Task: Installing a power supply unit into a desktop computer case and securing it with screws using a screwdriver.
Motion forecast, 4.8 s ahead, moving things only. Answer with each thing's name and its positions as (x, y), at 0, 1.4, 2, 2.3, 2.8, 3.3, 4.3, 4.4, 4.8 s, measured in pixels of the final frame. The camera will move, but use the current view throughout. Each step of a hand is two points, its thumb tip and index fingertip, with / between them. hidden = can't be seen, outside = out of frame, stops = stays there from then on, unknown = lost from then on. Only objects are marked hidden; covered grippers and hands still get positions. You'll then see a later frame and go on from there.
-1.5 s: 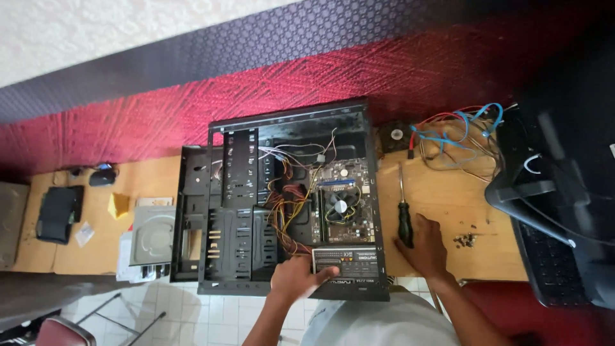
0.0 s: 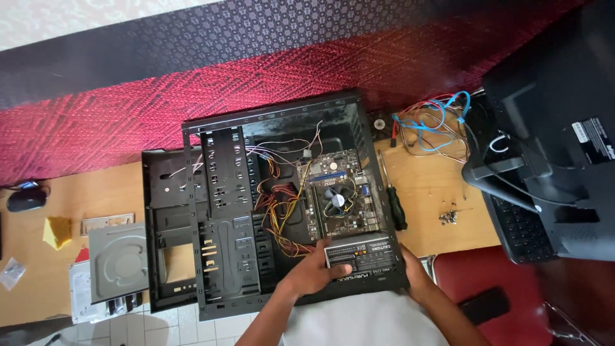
left hand: (350, 265)/(331, 238) (369, 270)/(340, 241) (366, 270)/(340, 242) (366, 267)/(334, 234) (365, 268)/(347, 242) (362, 272)/(344, 243) (374, 270)/(355, 243) (374, 263)/(351, 247) (359, 262)/(336, 249)
right hand: (396, 241)/(378, 244) (394, 224)/(411, 207) (398, 223)/(408, 210) (397, 224)/(405, 210) (398, 224)/(406, 210) (398, 225)/(405, 211) (399, 225)/(406, 210) (399, 225)/(406, 209) (404, 224)/(428, 220)

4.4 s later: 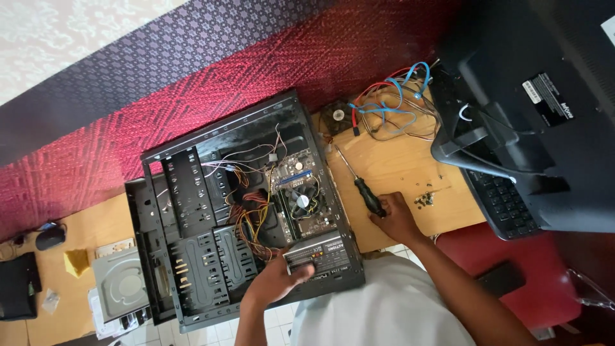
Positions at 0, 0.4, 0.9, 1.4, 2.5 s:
left hand: (314, 269)/(307, 251) (308, 266)/(298, 253) (308, 262)/(305, 256) (322, 267)/(293, 233) (334, 296)/(292, 236)
right hand: (370, 216)/(378, 199) (371, 216)/(391, 210) (372, 262)/(355, 247) (371, 281)/(346, 250) (355, 291)/(354, 231)

